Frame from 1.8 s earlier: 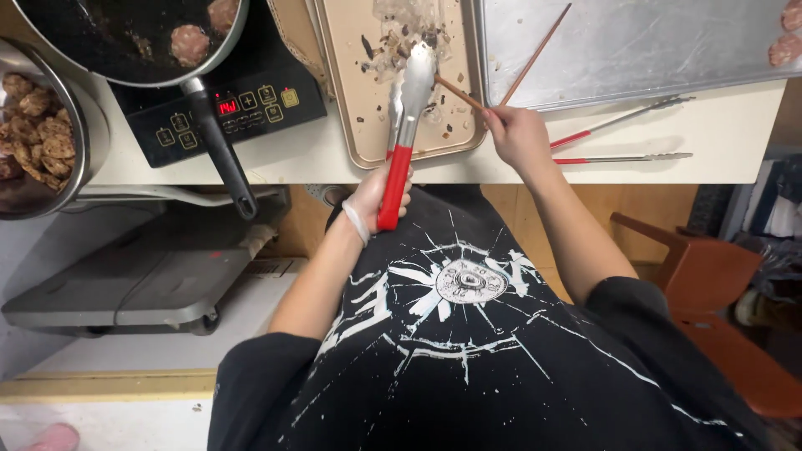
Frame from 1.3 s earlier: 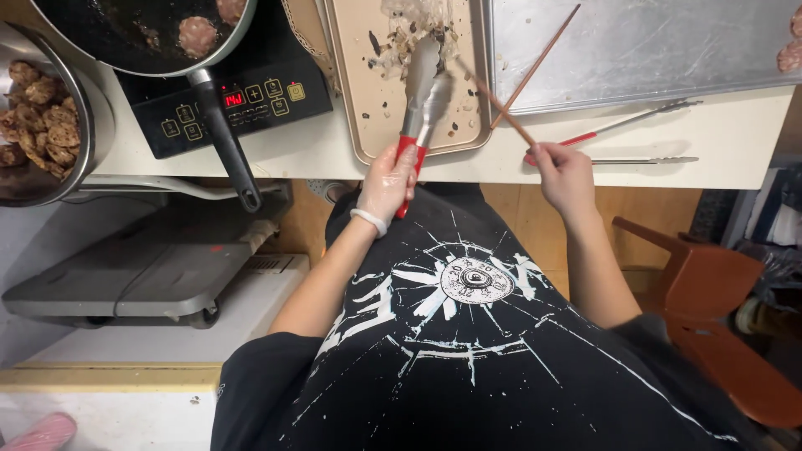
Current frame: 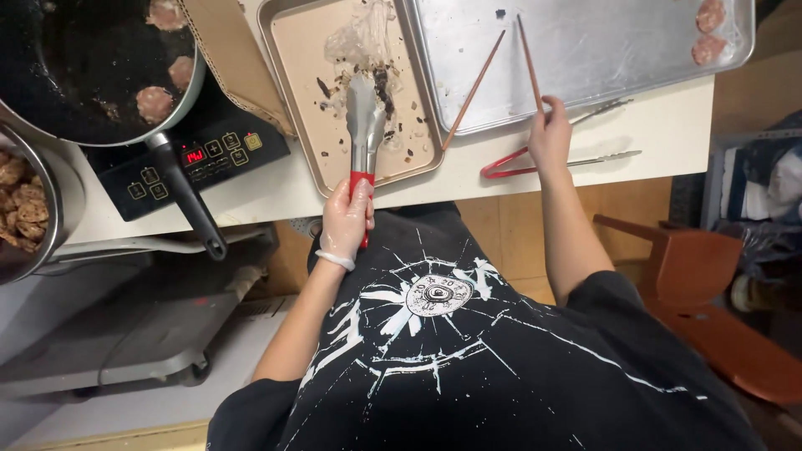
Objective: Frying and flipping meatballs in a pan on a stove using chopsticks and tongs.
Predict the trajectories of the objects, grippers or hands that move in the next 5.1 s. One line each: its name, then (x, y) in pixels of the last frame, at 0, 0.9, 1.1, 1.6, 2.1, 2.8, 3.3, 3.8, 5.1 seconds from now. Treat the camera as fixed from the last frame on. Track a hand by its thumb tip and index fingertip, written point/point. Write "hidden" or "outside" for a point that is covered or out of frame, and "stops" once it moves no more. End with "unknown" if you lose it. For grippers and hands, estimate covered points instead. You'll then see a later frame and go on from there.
wide steel tongs with red handles: (363, 157) (373, 135) (368, 134) (366, 164) (257, 316) outside outside outside (242, 261)
long wooden chopstick: (530, 69) (549, 97) (553, 102) stops
left hand: (366, 183)/(371, 195) (372, 184)/(378, 194) (371, 183)/(377, 193) (361, 176)/(378, 192) (384, 254)/(387, 239) (10, 375)/(37, 359) (38, 379)/(63, 365) (66, 361)/(89, 349) (346, 225)/(364, 235)
right hand: (541, 111)/(545, 98) (508, 1)/outside (475, 25)/(483, 15) (446, 177)/(441, 181) (392, 248)/(386, 221) (72, 154)/(13, 92) (125, 120)/(102, 90) (89, 123)/(68, 86) (351, 220)/(334, 224)

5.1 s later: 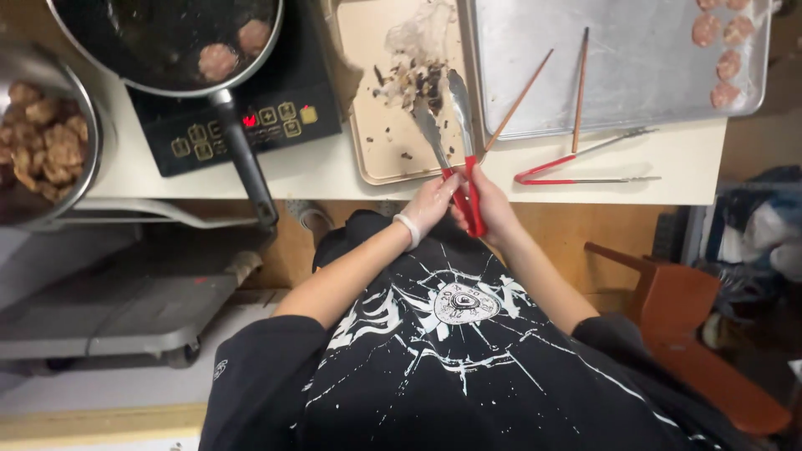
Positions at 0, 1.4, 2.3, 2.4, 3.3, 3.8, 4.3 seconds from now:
wide steel tongs with red handles: (456, 153) (406, 113) (390, 95) stops
long wooden chopstick: (580, 90) (580, 90) (580, 90) (580, 90) (580, 90) (580, 90) (424, 100)
long wooden chopstick: (518, 103) (518, 103) (518, 103) (518, 103) (518, 103) (456, 89) (447, 85)
left hand: (458, 176)/(466, 192) (370, 177)/(382, 177) (328, 183)/(349, 177) (331, 187)/(353, 182) (397, 158)/(408, 153) (405, 126)/(415, 126) (402, 129)/(408, 126)
right hand: (477, 165)/(450, 174) (435, 159)/(457, 125) (444, 146)/(476, 116) (460, 147)/(488, 125) (489, 98)/(475, 63) (473, 84)/(473, 82) (449, 104)/(450, 105)

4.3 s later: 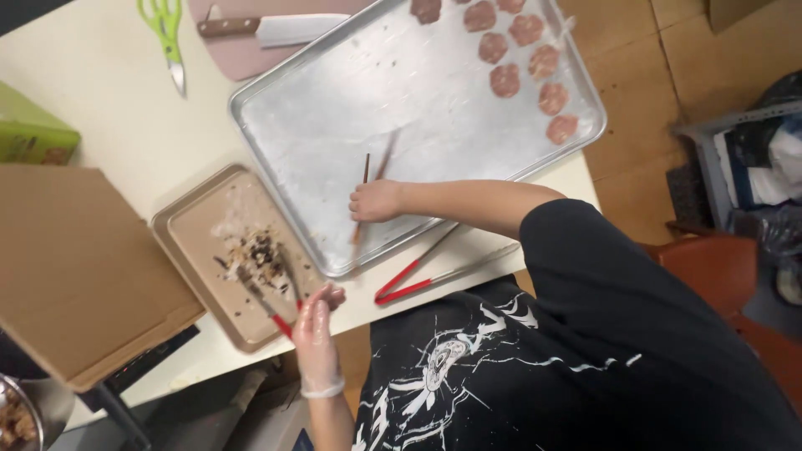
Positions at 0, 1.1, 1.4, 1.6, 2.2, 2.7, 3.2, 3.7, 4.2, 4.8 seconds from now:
long wooden chopstick: (362, 207) (715, 183) (698, 186) (686, 191) (680, 205) (681, 203) (689, 195) (696, 214) (570, 213) (459, 281)
long wooden chopstick: (375, 185) (747, 179) (726, 179) (718, 183) (697, 190) (698, 185) (712, 190) (711, 198) (576, 201) (446, 287)
raw pink meatball: (426, 10) hidden hidden hidden (452, 54) (443, 64) (433, 74) (424, 84) (366, 212) (46, 282)
left hand: (321, 299)/(328, 286) (458, 11)/outside (447, 6)/outside (452, 4)/outside (399, 34)/(405, 20) (489, 72)/(478, 38) (470, 66)/(472, 38) (406, 66)/(405, 49) (360, 206)/(334, 170) outside
right hand: (374, 219)/(376, 217) (672, 214)/(661, 222) (656, 208)/(649, 217) (653, 208)/(647, 218) (651, 212)/(643, 224) (646, 206)/(641, 217) (653, 212)/(647, 223) (656, 213)/(649, 223) (557, 182)/(558, 190) (499, 196)/(496, 225)

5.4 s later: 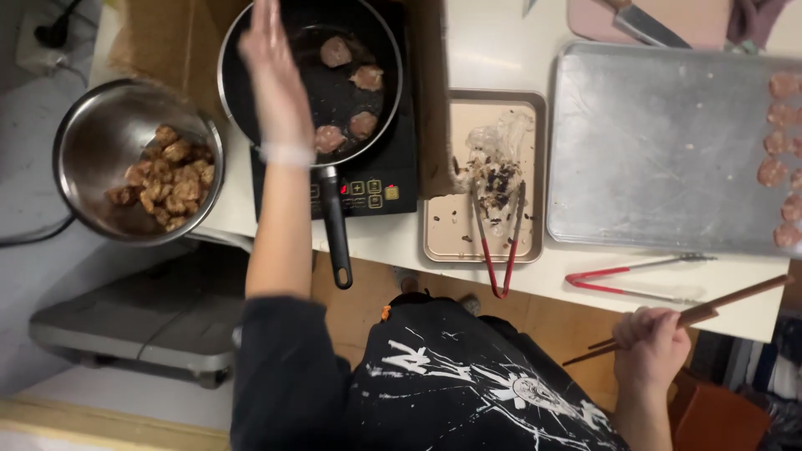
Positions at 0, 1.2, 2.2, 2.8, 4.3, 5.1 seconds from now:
long wooden chopstick: (654, 330) outside outside (736, 270) (773, 390) outside
long wooden chopstick: (679, 319) outside outside (782, 257) outside outside
raw pink meatball: (772, 173) hidden (717, 186) (507, 211) hidden hidden
left hand: (248, 50)/(268, 5) (743, 222)/(777, 205) (696, 161)/(701, 153) (484, 193)/(489, 174) (579, 275)/(590, 257) (735, 259)/(764, 256)
right hand: (681, 312)/(650, 322) outside outside (781, 249)/(746, 265) outside/(797, 390) outside

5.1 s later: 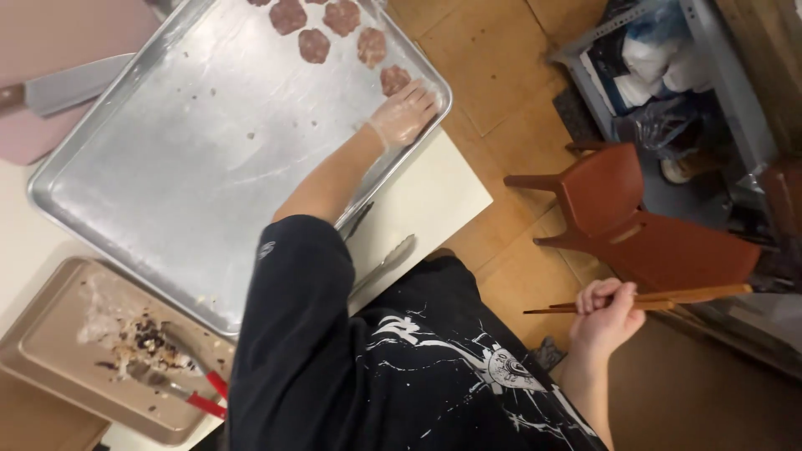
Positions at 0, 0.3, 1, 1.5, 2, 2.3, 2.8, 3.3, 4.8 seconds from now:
long wooden chopstick: (612, 306) (596, 270) (580, 257) (573, 259) (574, 260) (564, 260) (457, 301) (313, 363) outside
long wooden chopstick: (639, 299) (621, 258) (603, 239) (598, 242) (593, 243) (582, 242) (465, 283) (309, 347) outside
raw pink meatball: hidden hidden hidden (341, 149) (328, 178) (314, 215) (194, 357) outside hidden
left hand: (424, 126)/(434, 103) (383, 151)/(393, 136) (371, 159)/(378, 142) (351, 143)/(351, 122) (317, 158)/(314, 140) (273, 191)/(296, 203) (173, 335)/(170, 307) outside outside
right hand: (632, 282)/(605, 299) (612, 244)/(593, 266) (591, 226)/(573, 249) (583, 230)/(568, 253) (583, 232)/(566, 256) (571, 230)/(557, 255) (457, 272)/(451, 295) (299, 338)/(305, 362) outside

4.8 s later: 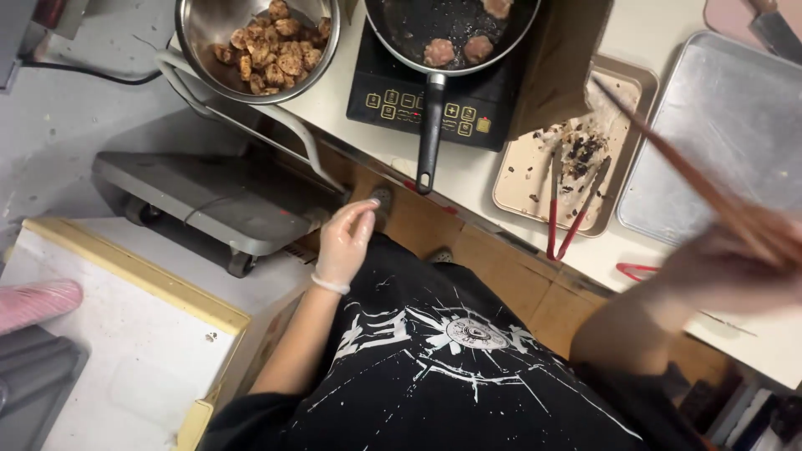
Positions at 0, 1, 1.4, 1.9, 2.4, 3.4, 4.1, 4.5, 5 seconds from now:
long wooden chopstick: (708, 194) (506, 52) (495, 39) (514, 62) (491, 66) (540, 70) (541, 66) (584, 128) (559, 103)
long wooden chopstick: (695, 173) (507, 46) (498, 34) (515, 57) (493, 61) (544, 64) (545, 61) (587, 122) (565, 93)
raw pink meatball: hidden (414, 24) (439, 11) (450, 14) (451, 4) stops
left hand: (372, 217)/(376, 208) (352, 194)/(354, 187) (348, 192)/(348, 186) (345, 195)/(345, 188) (344, 199)/(343, 194) (340, 199)/(341, 195) (336, 204)/(337, 200) (352, 205)/(353, 201) (362, 206)/(363, 201)
right hand: outside/(771, 232) (497, 33)/(494, 49) (496, 24)/(496, 32) (516, 44)/(515, 53) (486, 60)/(489, 64) (550, 55)/(547, 63) (547, 51)/(544, 59) (593, 109)/(588, 118) (554, 102)/(560, 96)

